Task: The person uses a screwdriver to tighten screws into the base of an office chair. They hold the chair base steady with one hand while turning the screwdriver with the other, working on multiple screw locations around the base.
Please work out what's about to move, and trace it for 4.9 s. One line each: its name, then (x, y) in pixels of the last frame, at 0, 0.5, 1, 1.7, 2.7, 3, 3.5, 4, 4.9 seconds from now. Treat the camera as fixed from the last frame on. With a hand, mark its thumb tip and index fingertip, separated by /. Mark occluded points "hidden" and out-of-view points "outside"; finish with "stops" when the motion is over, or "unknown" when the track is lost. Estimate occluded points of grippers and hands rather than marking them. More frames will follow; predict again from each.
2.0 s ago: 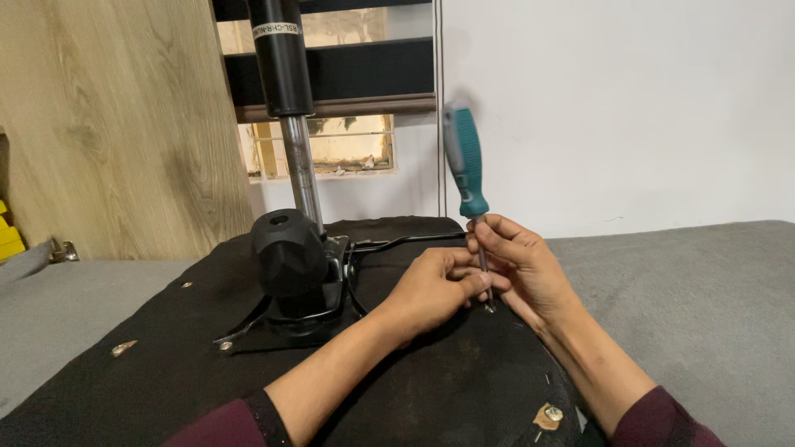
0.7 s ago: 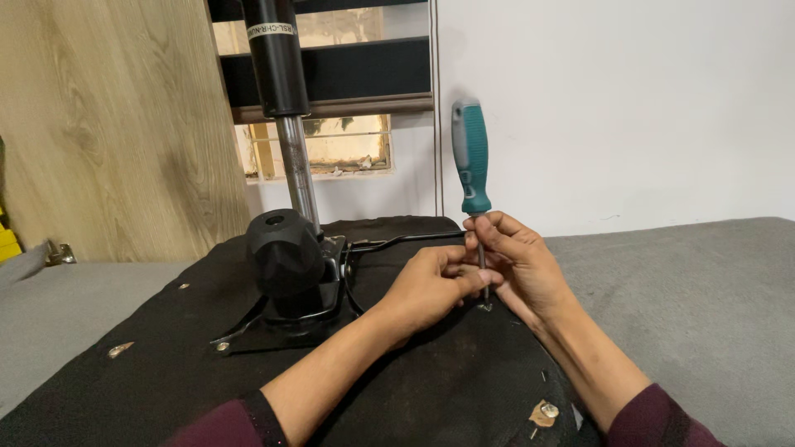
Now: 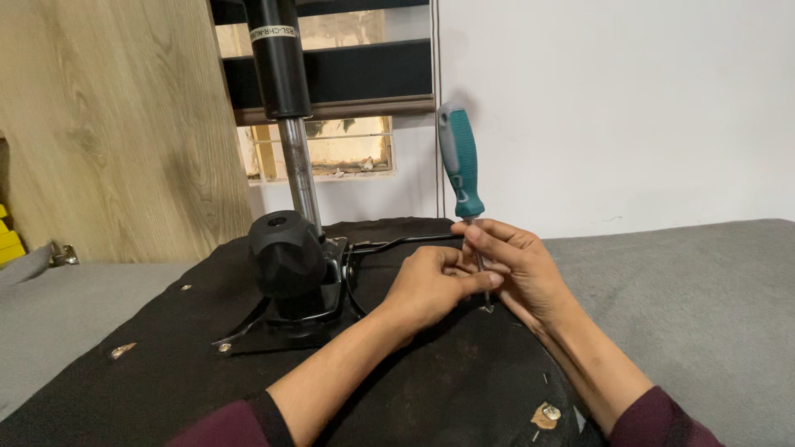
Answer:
left hand: (489, 282)/(475, 287) (491, 285)/(471, 288) (494, 279)/(484, 286) (486, 284)/(471, 289) (493, 278)/(499, 277) (491, 280)/(484, 282) (489, 280)/(476, 279) (492, 281)/(483, 280) (495, 276)/(485, 271)
right hand: (476, 231)/(458, 230) (476, 230)/(468, 231) (480, 224)/(472, 227) (476, 230)/(469, 236) (484, 222)/(465, 224) (487, 226)/(473, 229) (493, 225)/(473, 227) (485, 226)/(474, 230) (483, 225)/(472, 229)

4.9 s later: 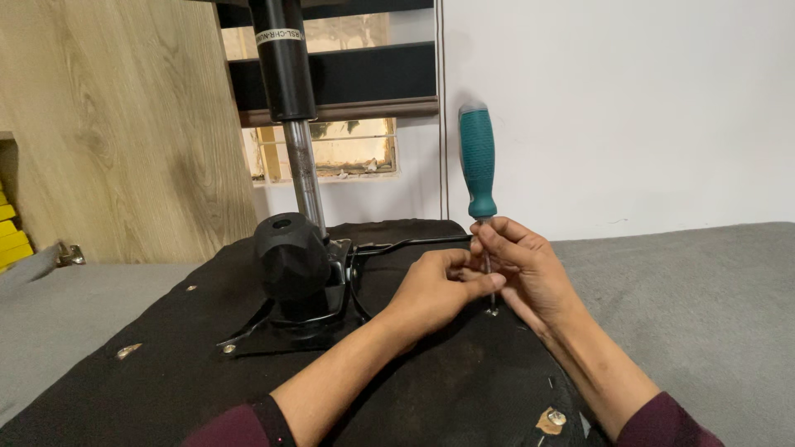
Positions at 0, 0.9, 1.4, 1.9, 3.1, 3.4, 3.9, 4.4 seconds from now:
left hand: (499, 280)/(489, 274) (502, 278)/(506, 277) (497, 273)/(504, 277) (498, 272)/(502, 273) (498, 274)/(486, 274) (495, 274)/(487, 275) (489, 269)/(498, 267) (489, 268)/(496, 269)

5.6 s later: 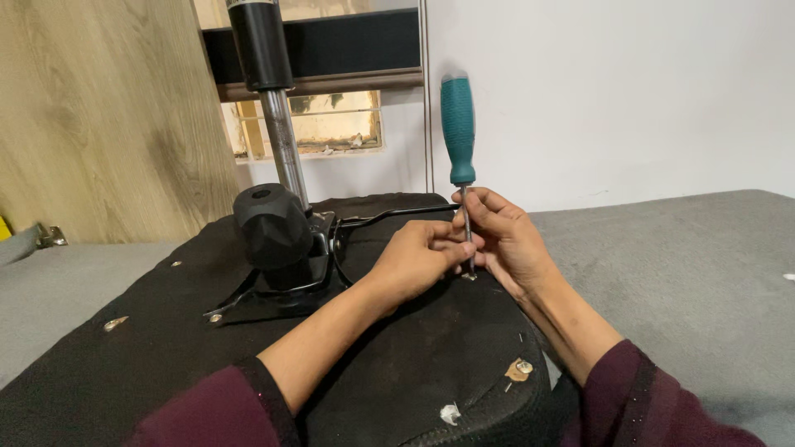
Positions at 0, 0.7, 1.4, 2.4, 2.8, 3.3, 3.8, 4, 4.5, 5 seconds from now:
left hand: (473, 246)/(477, 245) (475, 251)/(470, 254) (472, 250)/(465, 254) (477, 247)/(473, 247) (473, 269)/(471, 258) (476, 279)/(470, 264) (475, 281)/(470, 265) (475, 282)/(470, 266) (476, 283)/(464, 272) (474, 282)/(468, 266)
right hand: (474, 192)/(455, 199) (473, 198)/(456, 200) (475, 196)/(457, 198) (467, 201)/(455, 202) (468, 201)/(452, 203) (467, 199)/(451, 204) (465, 200)/(459, 204) (473, 199)/(451, 204) (463, 205)/(454, 213) (470, 198)/(459, 208)

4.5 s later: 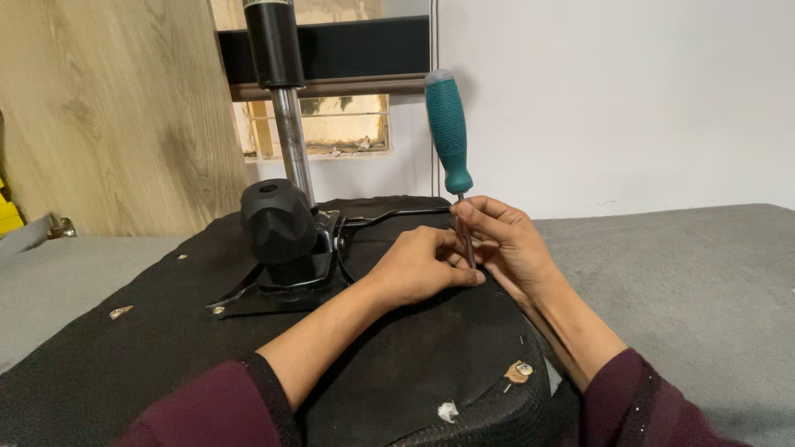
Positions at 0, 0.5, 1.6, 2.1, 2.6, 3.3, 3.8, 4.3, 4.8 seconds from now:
teal and grey screwdriver: (457, 174) (463, 171) (461, 171) (473, 170) (463, 171) (473, 169) stops
left hand: (477, 282)/(465, 271) (475, 281)/(470, 266) (476, 283)/(466, 270) (476, 281)/(469, 270) (476, 282)/(472, 266) (476, 281)/(468, 266) (478, 278)/(471, 270) (477, 261)/(480, 256) (481, 260)/(462, 264)
right hand: (466, 205)/(457, 212) (473, 198)/(462, 207) (478, 197)/(454, 202) (472, 199)/(461, 201) (479, 197)/(453, 204) (483, 197)/(458, 196) (479, 145)/(461, 156) (487, 77)/(488, 54) (489, 73)/(467, 71)

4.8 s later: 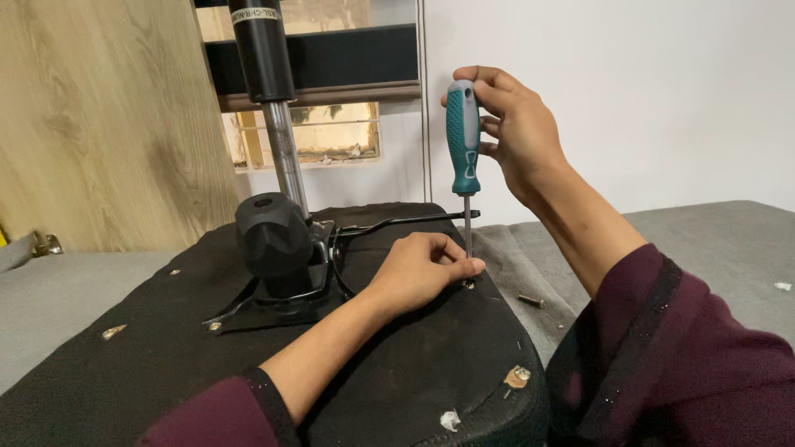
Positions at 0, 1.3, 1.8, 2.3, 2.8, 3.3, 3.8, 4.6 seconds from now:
teal and grey screwdriver: (466, 178) (356, 199) (354, 198) (355, 206) (347, 206) (361, 205) (355, 203) (349, 202)
left hand: (477, 268)/(458, 272) (360, 254)/(368, 253) (359, 245)/(360, 247) (362, 261)/(366, 260) (356, 242)/(380, 245) (359, 242)/(383, 247) (369, 246)/(363, 255) (349, 234)/(370, 234)
right hand: (479, 87)/(458, 84) (363, 124)/(363, 86) (367, 136)/(371, 83) (365, 137)/(356, 87) (354, 126)/(347, 102) (342, 116)/(361, 111) (351, 121)/(341, 116) (345, 130)/(345, 104)

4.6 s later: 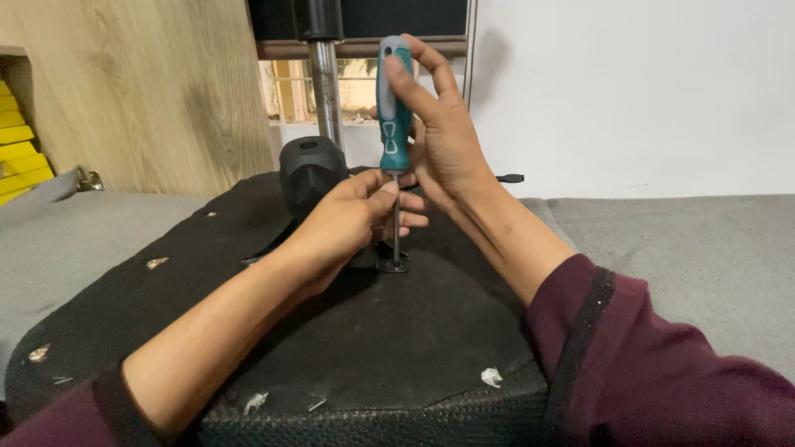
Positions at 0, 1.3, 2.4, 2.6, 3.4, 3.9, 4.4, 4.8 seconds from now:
small metal screw: hidden (509, 250) (507, 251) (511, 246) (526, 225) (563, 264) stops
left hand: (393, 186)/(412, 189) (399, 200)/(409, 202) (400, 198)/(411, 201) (395, 199)/(408, 200) (399, 199)/(410, 202) (401, 198)/(412, 203) (401, 201)/(421, 201) (404, 206)/(404, 210)
right hand: (400, 72)/(400, 44) (512, 251)/(506, 244) (511, 251)/(514, 246) (510, 255)/(518, 245) (528, 219)/(523, 215) (578, 261)/(566, 261) (467, 80)/(464, 85) (391, 85)/(402, 79)

